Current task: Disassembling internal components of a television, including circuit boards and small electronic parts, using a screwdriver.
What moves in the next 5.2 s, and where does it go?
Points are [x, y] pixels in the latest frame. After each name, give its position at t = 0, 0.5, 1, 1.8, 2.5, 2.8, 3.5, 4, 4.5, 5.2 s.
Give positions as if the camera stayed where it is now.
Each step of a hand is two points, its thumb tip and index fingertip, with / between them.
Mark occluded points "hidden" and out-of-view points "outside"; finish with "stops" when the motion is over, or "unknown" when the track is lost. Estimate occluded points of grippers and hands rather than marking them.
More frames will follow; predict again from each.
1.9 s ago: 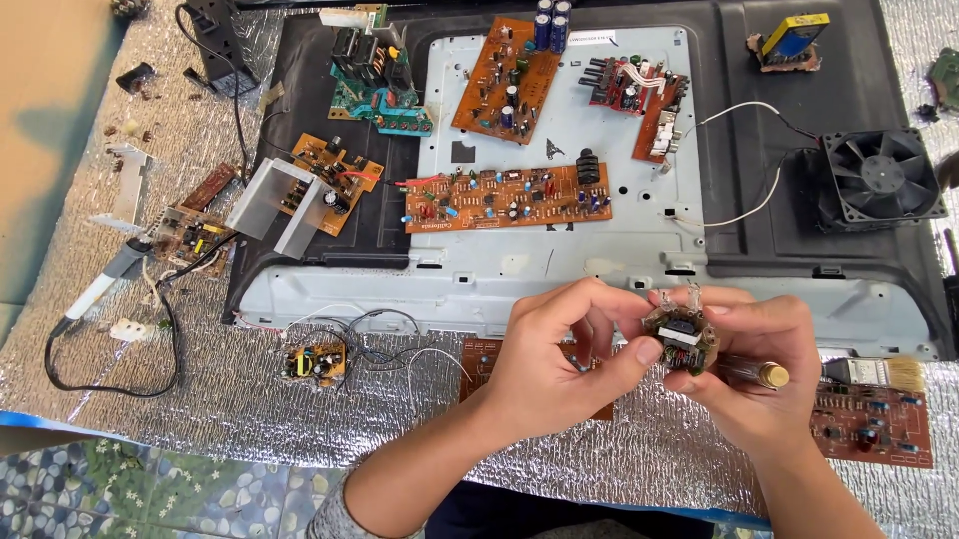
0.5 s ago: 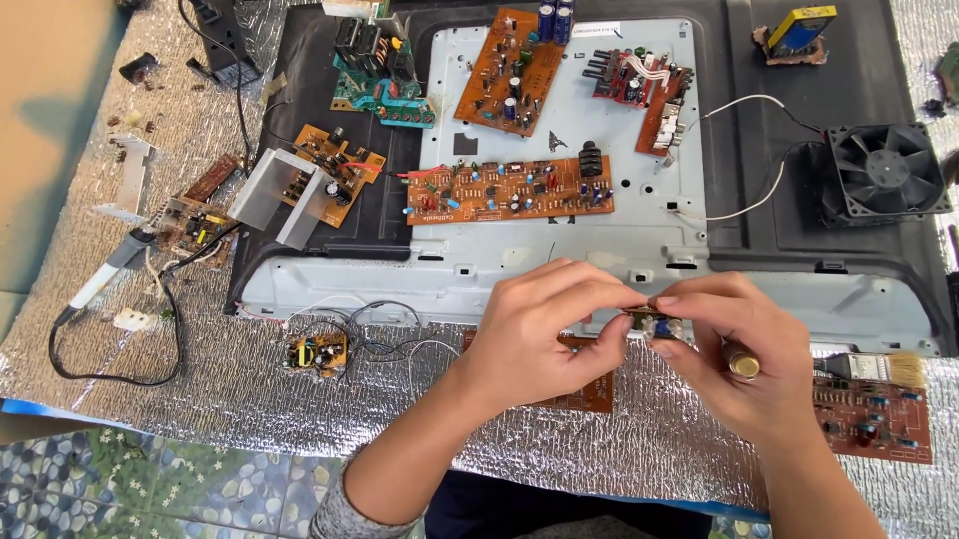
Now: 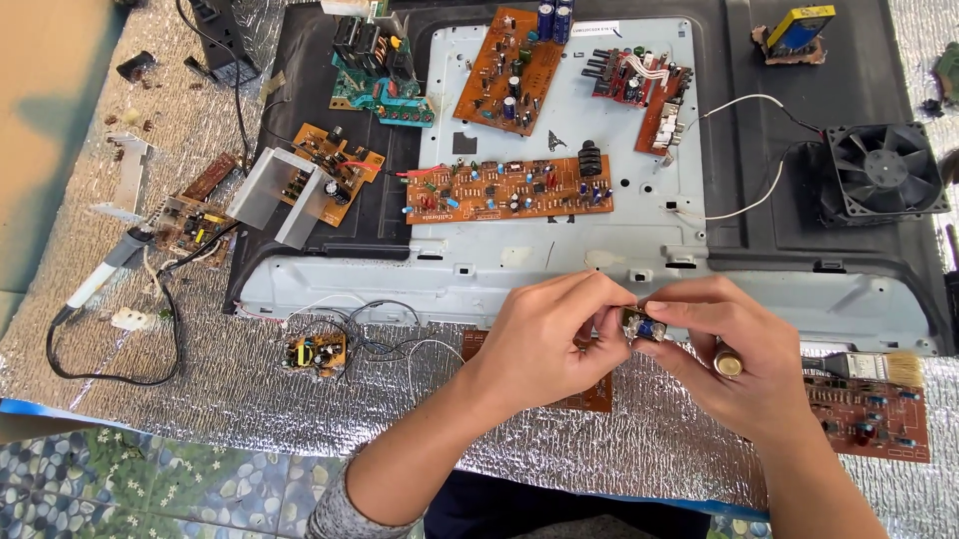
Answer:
small round circuit board with transformer: [644, 323] [650, 318] [668, 303] [666, 303] [661, 300] [659, 303] [668, 299] [712, 297] [658, 322] [654, 334]
screwdriver with brass-capped handle: [722, 356] [733, 352] [741, 335] [739, 342] [731, 345] [730, 347] [734, 345] [782, 354] [738, 370] [739, 376]
left hand: [612, 327]/[624, 306] [609, 318]/[627, 309] [635, 316]/[640, 304] [629, 303]/[629, 289] [622, 297]/[625, 285] [621, 303]/[621, 288] [621, 300]/[613, 289] [598, 297]/[604, 274] [630, 318]/[639, 300] [628, 328]/[628, 319]
right hand: [641, 350]/[657, 313] [650, 346]/[670, 303] [678, 324]/[683, 281] [673, 321]/[684, 283] [668, 320]/[680, 284] [665, 321]/[673, 285] [676, 316]/[692, 282] [736, 315]/[742, 277] [657, 347]/[676, 308] [654, 363]/[676, 323]

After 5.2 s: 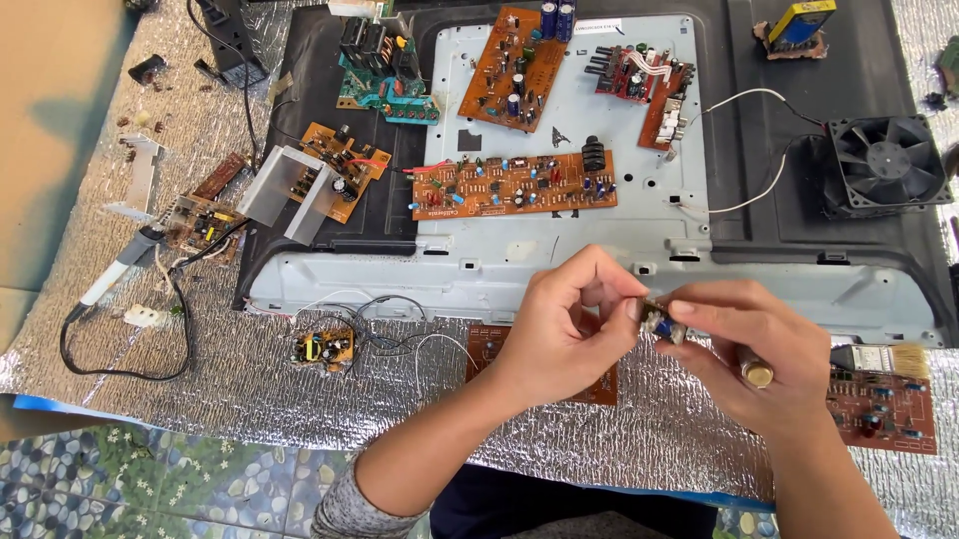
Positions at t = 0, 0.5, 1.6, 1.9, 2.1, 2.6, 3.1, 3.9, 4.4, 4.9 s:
small round circuit board with transformer: [662, 322] [662, 338] [656, 317] [670, 306] [663, 312] [641, 308] [661, 301] [651, 300] [645, 304] [646, 308]
screwdriver with brass-capped handle: [748, 364] [743, 378] [732, 367] [747, 358] [738, 362] [716, 357] [737, 340] [732, 336] [728, 347] [734, 346]
left hand: [636, 315]/[636, 305] [634, 332]/[634, 319] [632, 332]/[623, 314] [625, 320]/[636, 302] [625, 318]/[635, 297] [610, 303]/[607, 296] [615, 306]/[621, 287] [609, 303]/[617, 288] [614, 298]/[613, 283] [615, 307]/[624, 293]
right hand: [662, 353]/[684, 312] [673, 354]/[688, 327] [660, 338]/[680, 300] [670, 326]/[692, 287] [665, 333]/[680, 294] [649, 336]/[658, 290] [669, 329]/[684, 281] [660, 325]/[671, 280] [655, 329]/[664, 286] [659, 330]/[668, 290]

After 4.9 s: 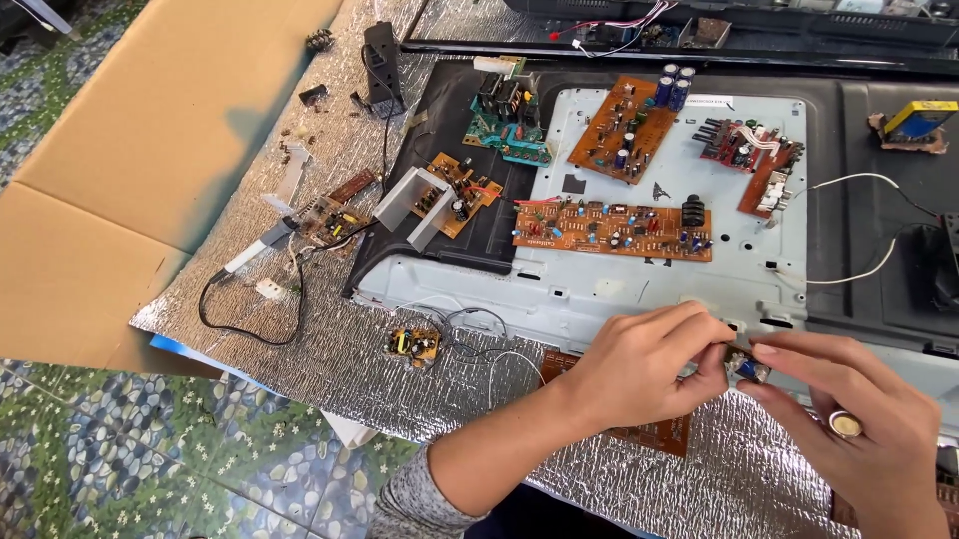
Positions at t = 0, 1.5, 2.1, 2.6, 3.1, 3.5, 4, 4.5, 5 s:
small round circuit board with transformer: [745, 364] [744, 358] [784, 351] [792, 345] [777, 348] [773, 349] [772, 362] [815, 324] [930, 355]
screwdriver with brass-capped handle: [839, 421] [825, 415] [868, 412] [874, 394] [854, 399] [851, 401] [849, 408] [889, 384] outside
left hand: [713, 356]/[727, 341] [717, 359]/[739, 343] [746, 344]/[765, 325] [752, 349]/[766, 339] [738, 348]/[748, 335] [736, 343]/[744, 327] [738, 353]/[740, 337] [741, 356]/[741, 347] [810, 422]/[796, 407]
right hand: [752, 394]/[768, 353] [748, 385]/[760, 345] [776, 380]/[795, 334] [782, 371]/[793, 340] [770, 370]/[783, 339] [768, 374]/[784, 343] [764, 382]/[779, 350] [801, 359]/[829, 329] outside

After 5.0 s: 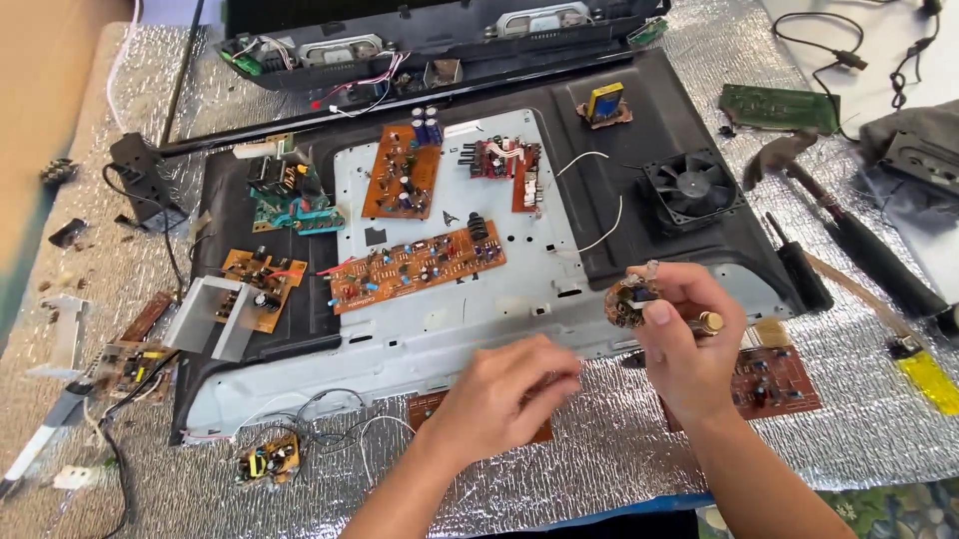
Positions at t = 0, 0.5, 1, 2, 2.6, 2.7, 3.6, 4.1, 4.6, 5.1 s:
small round circuit board with transformer: [631, 301] [583, 328] [572, 317] [573, 364] [578, 380] stops
screwdriver with brass-capped handle: [695, 325] [643, 334] [624, 316] [702, 327] [676, 396] [659, 411] [630, 428] [619, 387] [628, 430] [633, 381]
left hand: [579, 388]/[563, 381] [550, 348]/[553, 336] [558, 350]/[564, 344] [575, 386]/[573, 340] [589, 394]/[585, 366] [592, 394]/[586, 365] [593, 385]/[581, 374] [588, 391]/[579, 369] stops
right hand: [652, 311]/[648, 276] [586, 334]/[575, 301] [574, 323]/[579, 275] [745, 295]/[691, 327] [736, 350]/[721, 412] [714, 379]/[703, 435] [664, 422]/[663, 459] [655, 345]/[643, 399] [675, 421]/[660, 462] [680, 336]/[658, 392]

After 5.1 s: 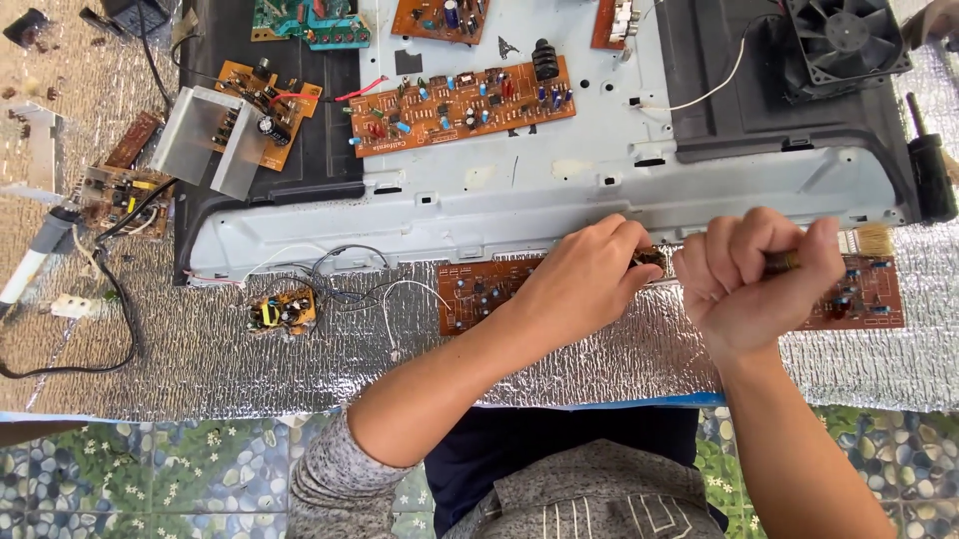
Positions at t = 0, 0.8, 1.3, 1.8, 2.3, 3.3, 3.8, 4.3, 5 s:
screwdriver with brass-capped handle: [734, 268] [717, 306] [722, 263] [711, 247] [701, 246] [719, 244] [721, 238] [713, 243] [700, 249]
left hand: [653, 270]/[641, 246] [649, 270]/[642, 247] [640, 274]/[644, 248] stops
right hand: [830, 216]/[761, 283] [822, 321]/[729, 325] [818, 229]/[745, 268] [795, 199]/[732, 249] [762, 183]/[714, 237] [809, 201]/[740, 244] [812, 193]/[747, 232] [799, 182]/[736, 233] [786, 192]/[727, 238]

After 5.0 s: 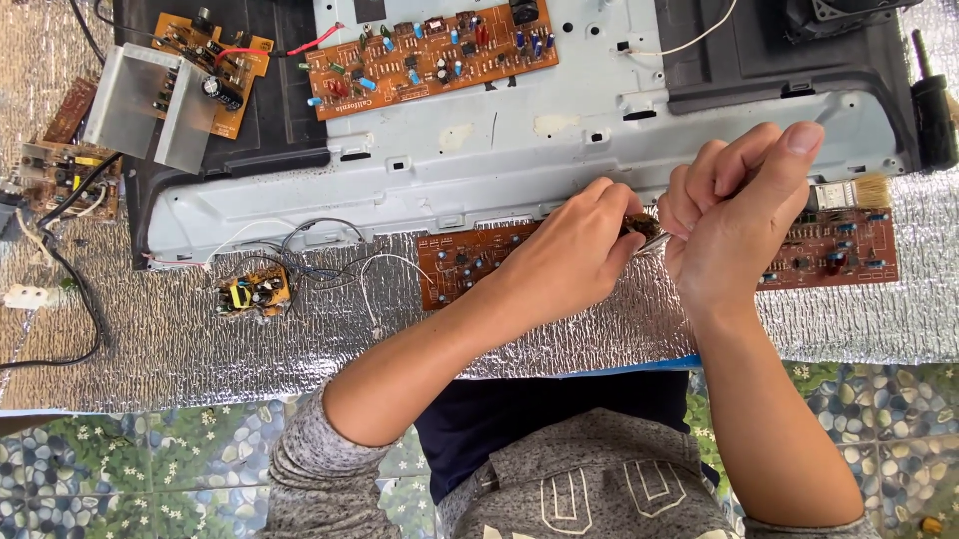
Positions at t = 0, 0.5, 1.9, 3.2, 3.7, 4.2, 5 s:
screwdriver with brass-capped handle: [710, 208] [704, 206] [759, 227] [716, 200] [711, 197] [761, 217] [729, 216]
right hand: [819, 138]/[740, 193] [804, 132]/[738, 189] [887, 213]/[783, 230] [820, 144]/[751, 187] [810, 130]/[747, 180] [882, 192]/[799, 213] [840, 169]/[767, 202]

